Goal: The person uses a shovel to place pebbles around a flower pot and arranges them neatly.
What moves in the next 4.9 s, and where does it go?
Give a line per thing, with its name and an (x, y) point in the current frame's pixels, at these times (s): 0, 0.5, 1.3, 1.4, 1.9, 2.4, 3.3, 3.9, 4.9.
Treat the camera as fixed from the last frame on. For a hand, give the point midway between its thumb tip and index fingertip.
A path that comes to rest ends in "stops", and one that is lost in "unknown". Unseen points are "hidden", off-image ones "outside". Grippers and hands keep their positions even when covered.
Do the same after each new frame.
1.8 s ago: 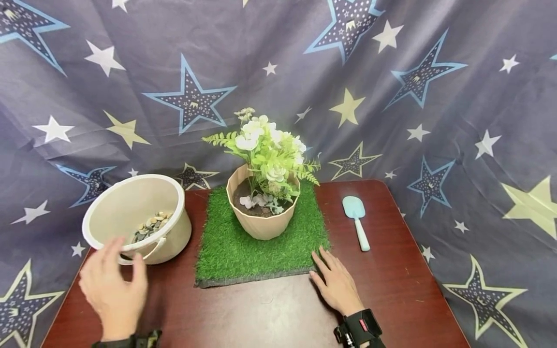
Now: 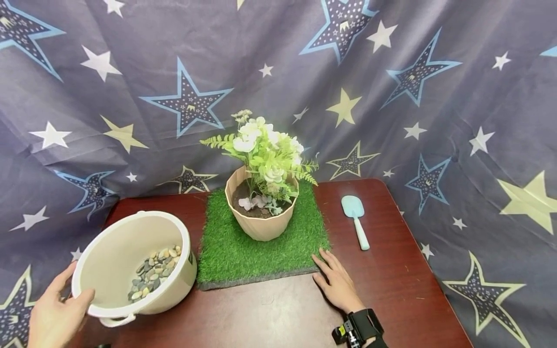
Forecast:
cream plastic bucket: (135, 265) (130, 297) (199, 305) (216, 303) (270, 298) stops
small light blue shovel: (355, 217) (355, 217) (355, 217) (355, 217) (355, 217) (355, 217) (355, 216) (359, 217) (352, 202)
left hand: (74, 272) (72, 297) (145, 300) (164, 296) (219, 277) stops
right hand: (303, 263) (303, 263) (303, 262) (303, 262) (304, 263) (304, 263) (345, 228) (354, 227) (347, 211)

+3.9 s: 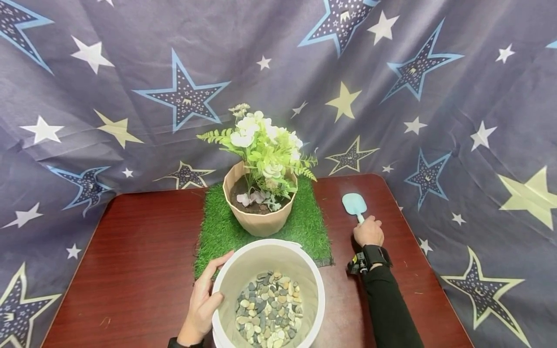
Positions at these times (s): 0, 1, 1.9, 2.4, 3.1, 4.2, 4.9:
small light blue shovel: (358, 213) (352, 198) (288, 268) (277, 278) (264, 276) (272, 288) (270, 293)
right hand: (353, 222) (346, 208) (292, 263) (279, 265) (270, 271) (278, 290) (275, 292)

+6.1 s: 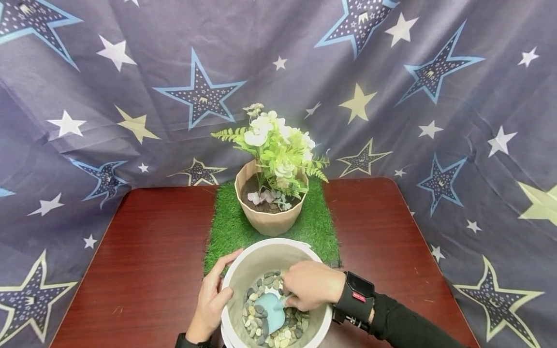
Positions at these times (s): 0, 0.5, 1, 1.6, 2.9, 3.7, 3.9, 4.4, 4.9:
small light blue shovel: (278, 305) (276, 302) (278, 301) (283, 290) (335, 248) (347, 228) (347, 226) (343, 224) (334, 225)
scoop of dark gray pebbles: (262, 317) (254, 315) (249, 315) (251, 302) (302, 249) (319, 219) (321, 216) (322, 214) (316, 217)
right hand: (281, 302) (278, 301) (283, 300) (288, 292) (338, 252) (347, 232) (345, 231) (338, 231) (330, 230)

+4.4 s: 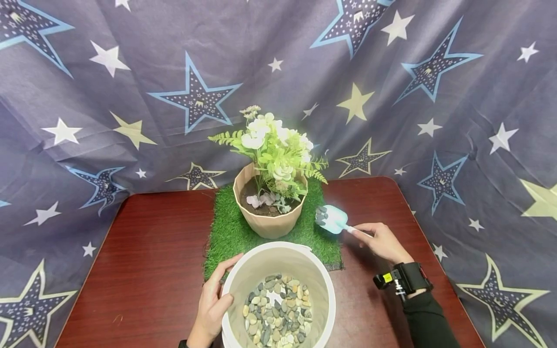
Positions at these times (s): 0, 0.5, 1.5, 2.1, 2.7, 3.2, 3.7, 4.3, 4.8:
small light blue shovel: (344, 225) (335, 225) (336, 222) (335, 219) stops
right hand: (339, 232) (330, 231) (331, 223) stops

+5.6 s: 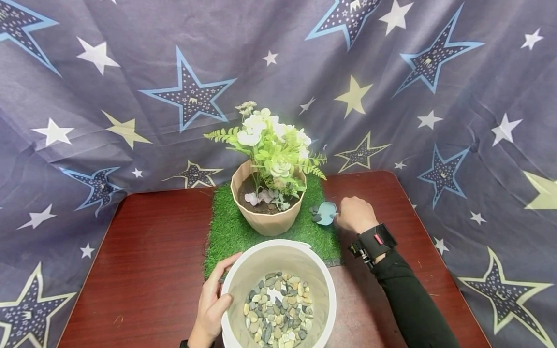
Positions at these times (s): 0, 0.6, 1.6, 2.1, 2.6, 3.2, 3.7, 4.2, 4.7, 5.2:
small light blue shovel: (332, 214) (333, 215) (334, 213) (335, 211) (334, 210) (330, 206) (328, 203) (325, 201) (327, 199) (346, 206)
right hand: (331, 216) (331, 217) (330, 217) (332, 217) (329, 214) (326, 211) (324, 209) (320, 207) (323, 206) (341, 213)

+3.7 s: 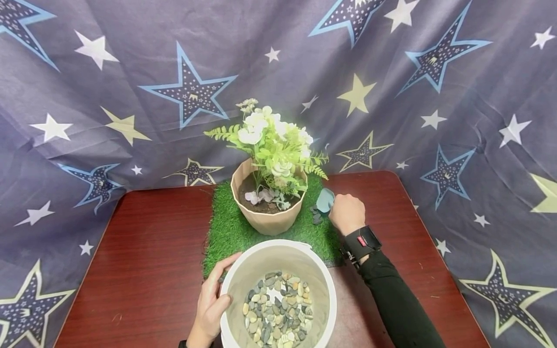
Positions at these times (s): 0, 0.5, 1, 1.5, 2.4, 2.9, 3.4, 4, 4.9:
small light blue shovel: (329, 203) (326, 201) (329, 199) (348, 207) (283, 280) (283, 287) (284, 294) (283, 303) (279, 314)
right hand: (325, 209) (321, 207) (325, 206) (343, 213) (293, 277) (292, 287) (287, 290) (284, 299) (281, 311)

